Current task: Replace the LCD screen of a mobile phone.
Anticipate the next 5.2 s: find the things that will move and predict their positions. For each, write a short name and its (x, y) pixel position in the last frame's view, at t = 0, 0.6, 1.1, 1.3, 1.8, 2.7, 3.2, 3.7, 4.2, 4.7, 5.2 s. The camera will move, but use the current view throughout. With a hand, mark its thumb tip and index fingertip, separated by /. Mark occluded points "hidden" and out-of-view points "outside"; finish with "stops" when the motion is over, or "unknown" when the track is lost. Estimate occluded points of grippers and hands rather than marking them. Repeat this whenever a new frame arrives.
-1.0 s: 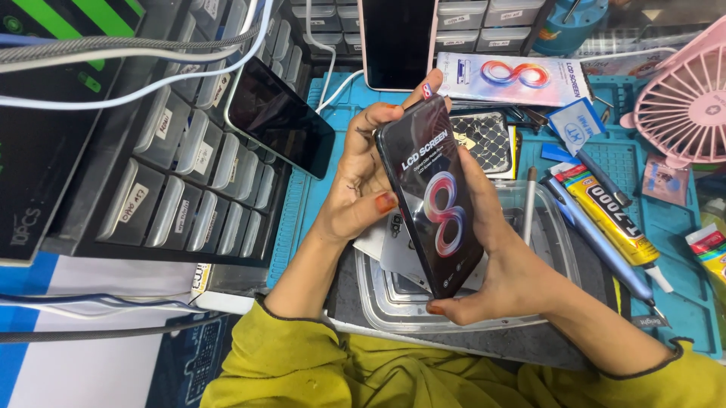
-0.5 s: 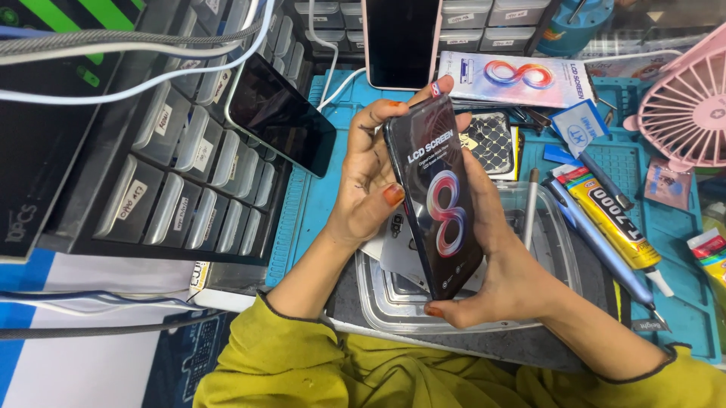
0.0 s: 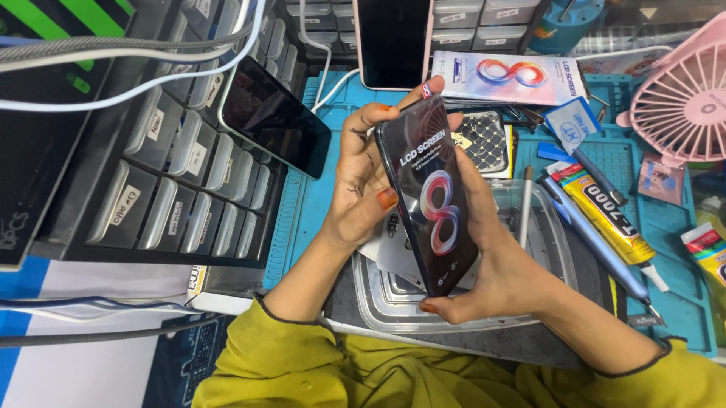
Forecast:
phone with LCD SCREEN protective film: (429, 194) (432, 194) (428, 193) (428, 193) (428, 195) (431, 193) (432, 194) (430, 193) (431, 194) (473, 147) (467, 138)
left hand: (396, 190)/(395, 120) (407, 207)/(402, 112) (399, 208)/(399, 115) (395, 203)/(400, 113) (394, 199)/(394, 120) (398, 204)/(403, 111) (402, 209)/(402, 110) (398, 210)/(402, 115) (396, 193)/(401, 117) (434, 217)/(449, 149) (455, 205)/(443, 129)
right hand: (426, 303)/(460, 155) (429, 304)/(463, 154) (426, 303)/(460, 153) (426, 304)/(463, 154) (424, 307)/(461, 157) (428, 303)/(464, 152) (428, 306)/(462, 154) (430, 305)/(459, 155) (425, 302)/(459, 156) (465, 253)/(498, 119) (449, 229)/(527, 118)

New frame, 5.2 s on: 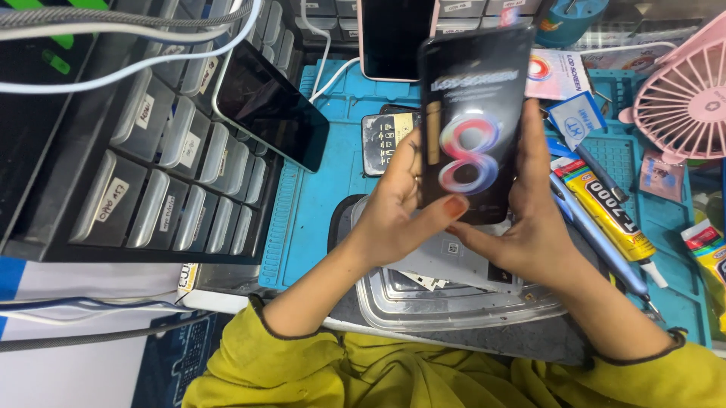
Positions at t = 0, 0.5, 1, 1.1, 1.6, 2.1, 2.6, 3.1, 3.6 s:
phone with LCD SCREEN protective film: (472, 130) (439, 146) (457, 161) (458, 159) (461, 162) (475, 167) (482, 176) (482, 191) (481, 198)
left hand: (460, 199)/(446, 121) (457, 189)/(441, 135) (470, 207)/(452, 136) (471, 206)/(450, 145) (497, 226)/(442, 144) (499, 238)/(443, 144) (495, 243)/(455, 151) (486, 259)/(460, 157) (484, 263)/(479, 171)
right hand: (450, 223)/(534, 110) (508, 204)/(481, 163) (503, 189)/(500, 165) (504, 188)/(503, 165) (503, 189)/(511, 166) (527, 173)/(527, 150) (548, 156)/(550, 127) (560, 148)/(547, 150) (568, 154)/(546, 155)

